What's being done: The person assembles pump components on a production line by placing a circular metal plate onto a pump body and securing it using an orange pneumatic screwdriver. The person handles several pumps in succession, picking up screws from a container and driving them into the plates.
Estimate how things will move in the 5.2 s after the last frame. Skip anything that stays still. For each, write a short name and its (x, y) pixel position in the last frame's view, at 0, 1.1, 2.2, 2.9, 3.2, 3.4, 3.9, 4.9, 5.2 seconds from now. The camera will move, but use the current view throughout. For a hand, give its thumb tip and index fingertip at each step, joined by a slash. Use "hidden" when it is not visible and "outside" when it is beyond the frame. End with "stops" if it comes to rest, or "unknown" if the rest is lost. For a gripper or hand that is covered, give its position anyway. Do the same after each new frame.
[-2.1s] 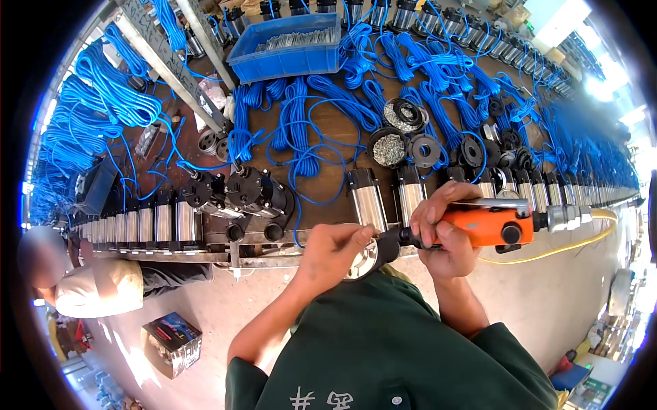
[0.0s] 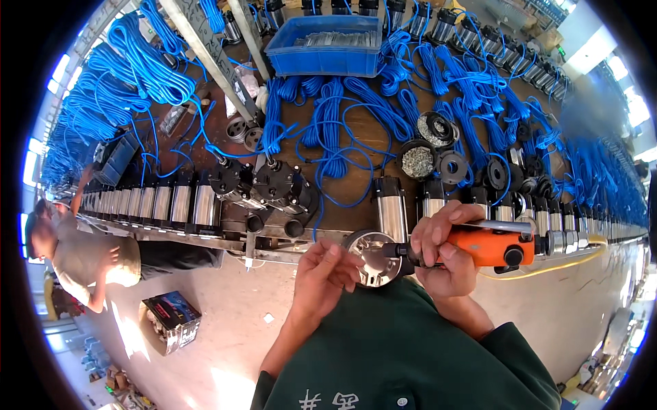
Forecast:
orange pneumatic screwdriver: (485, 246) (477, 238) (410, 253) (492, 251) (497, 252) (478, 281) (445, 305) (515, 221) (503, 218)
steel pump with shiny metal base plate: (372, 258) (372, 258) (372, 258) (372, 258) (372, 258) (372, 258) (380, 260) (366, 250) (349, 248)
left hand: (330, 244)/(342, 250) (349, 244)/(362, 252) (314, 231)/(320, 224) (372, 266)/(373, 257) (376, 279)/(378, 270) (383, 298)/(387, 279) (372, 296)/(362, 236) (362, 273)/(360, 223) (347, 262)/(318, 221)
right hand: (443, 248)/(458, 213) (435, 245)/(441, 214) (376, 251)/(376, 229) (464, 256)/(468, 221) (468, 266)/(473, 234) (447, 292)/(456, 267) (409, 302)/(412, 291) (506, 210)/(503, 211) (495, 222)/(494, 219)

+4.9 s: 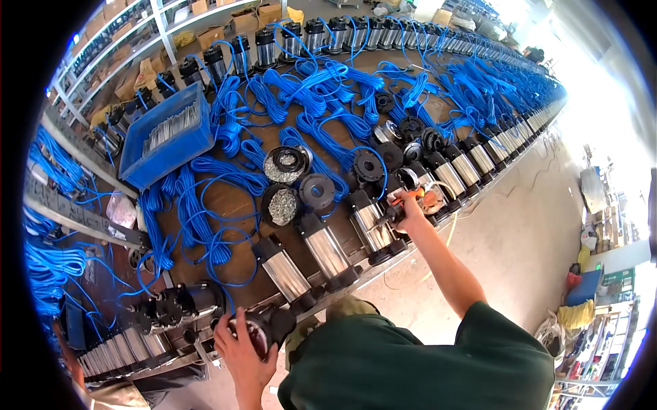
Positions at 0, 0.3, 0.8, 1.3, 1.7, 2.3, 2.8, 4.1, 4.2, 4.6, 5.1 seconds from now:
orange pneumatic screwdriver: (409, 200) (393, 207) (384, 217) stops
steel pump with shiny metal base plate: (261, 330) (250, 334) (251, 350) (228, 309) (218, 291) stops
steel pump with black housing: (284, 273) (284, 273) (284, 273) (284, 273) (279, 288) (299, 301) (334, 285) (320, 305) stops
black circular plate with center hole: (317, 192) (317, 192) (317, 192) (317, 192) (317, 192) (317, 192) (317, 192) (316, 183) (307, 196) (281, 280) (253, 297)
left hand: (275, 346)/(242, 312) (258, 343)/(216, 323) (261, 373)/(230, 369) (270, 327)/(276, 327) (259, 296)/(261, 301) (269, 321)/(285, 316) (280, 302)/(285, 302) (275, 303)/(278, 297) (269, 296)/(267, 285) (270, 290)/(262, 271) (259, 319)/(224, 285)
right hand: (396, 193)/(394, 196) (389, 213)/(387, 210) (261, 315)/(258, 330) (240, 322)/(238, 282) (254, 305)/(246, 265) (308, 308)/(309, 293) (354, 262)/(349, 265) (321, 176)/(325, 171) (315, 183)/(317, 179) (286, 174)/(290, 171) (288, 169)/(290, 167)

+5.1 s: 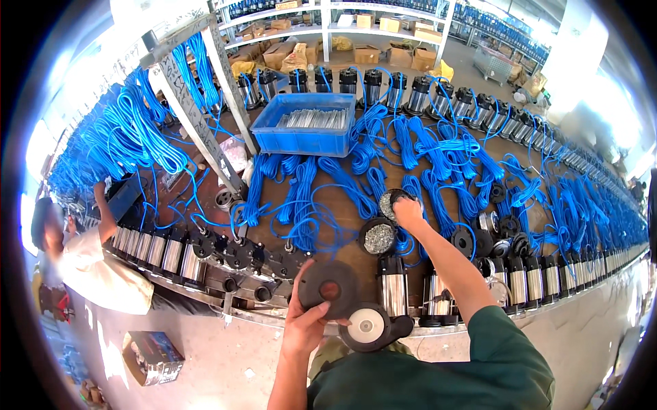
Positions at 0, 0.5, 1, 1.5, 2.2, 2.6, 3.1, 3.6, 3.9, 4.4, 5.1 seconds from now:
black circular plate with center hole: (328, 290) (341, 291) (373, 296) (359, 297) (314, 309) (302, 319) (363, 326) stops
left hand: (326, 307)/(313, 267) (325, 293)/(329, 270) (363, 300)/(363, 272) (360, 316)/(341, 281) (327, 325)/(299, 293) (311, 337)/(287, 304) (361, 352)/(385, 335) (383, 349)/(355, 311) (380, 345)/(351, 308) (378, 347)/(352, 306) (352, 314)/(336, 293)
right hand: (397, 211)/(400, 210) (417, 193)/(418, 192) (374, 282)/(374, 276) (389, 285)/(381, 279) (392, 214)/(389, 206) (392, 214)/(385, 206) (392, 212)/(386, 207) (393, 213)/(387, 207) (394, 213)/(389, 208) (392, 212)/(389, 208) (393, 201)/(393, 200)

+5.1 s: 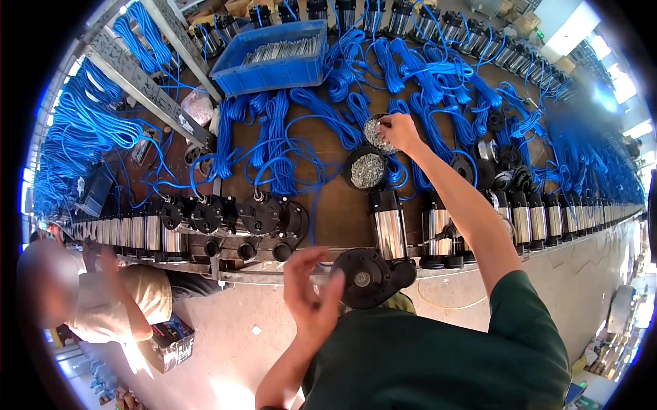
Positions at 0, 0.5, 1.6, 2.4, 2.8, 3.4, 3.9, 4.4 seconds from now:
orange pneumatic screwdriver: (454, 230) (454, 230) (454, 230) (454, 230) (466, 216) (539, 231) (520, 265) (508, 276)
handful of small silver screws: hidden (379, 224) (322, 240) (347, 234) hidden hidden hidden hidden
left hand: (340, 271)/(318, 247) (355, 199)/(392, 205) (307, 223)/(339, 218) (339, 219)/(357, 214) (361, 216)/(374, 215) (389, 236)/(395, 231) (378, 251)/(387, 244) (349, 245)/(363, 244)
right hand: (376, 128)/(377, 127) (385, 216)/(385, 206) (380, 140)/(378, 137) (452, 209)/(453, 203) (455, 211)/(455, 215) (533, 214)/(531, 190) (497, 246)/(493, 215) (480, 269)/(483, 229)

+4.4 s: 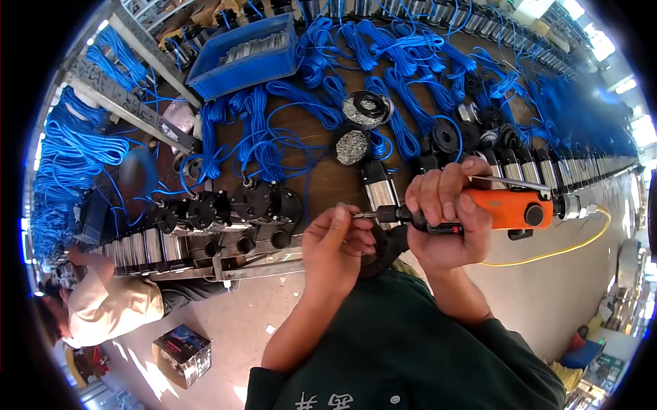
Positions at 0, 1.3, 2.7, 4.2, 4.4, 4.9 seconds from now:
orange pneumatic screwdriver: (503, 209) (442, 213) (418, 237) (385, 288) (381, 293) (409, 284)
left hand: (340, 210)/(354, 207) (370, 207)/(361, 223) (300, 263)/(301, 257) (364, 275)/(359, 262) (365, 275)/(360, 261) (303, 268)/(306, 256)
right hand: (472, 204)/(466, 164) (401, 211)/(408, 184) (377, 234)/(382, 211) (356, 285)/(354, 271) (355, 289)/(352, 276) (374, 284)/(366, 258)

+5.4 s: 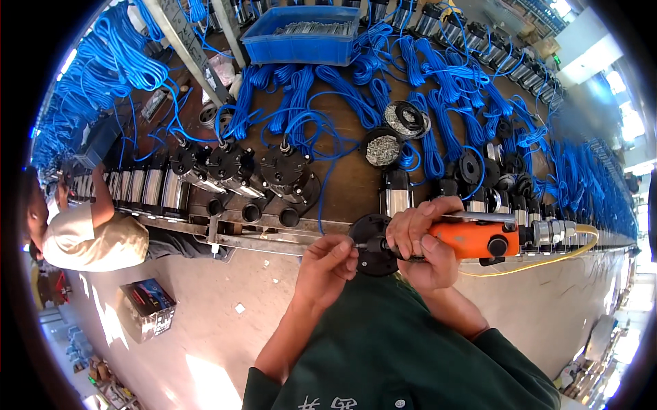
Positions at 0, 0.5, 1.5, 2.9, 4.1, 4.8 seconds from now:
orange pneumatic screwdriver: (472, 238) (482, 231) (432, 206) (515, 235) (485, 277) (463, 276)
left hand: (343, 241)/(345, 242) (357, 211)/(363, 224) (367, 199)/(372, 215) (384, 229)/(387, 233) (398, 277)/(400, 263) (392, 280)/(389, 272)
right hand: (431, 240)/(430, 208) (440, 227)/(444, 197) (388, 205)/(393, 188) (485, 233)/(486, 205) (443, 278)/(450, 260) (424, 275)/(428, 256)

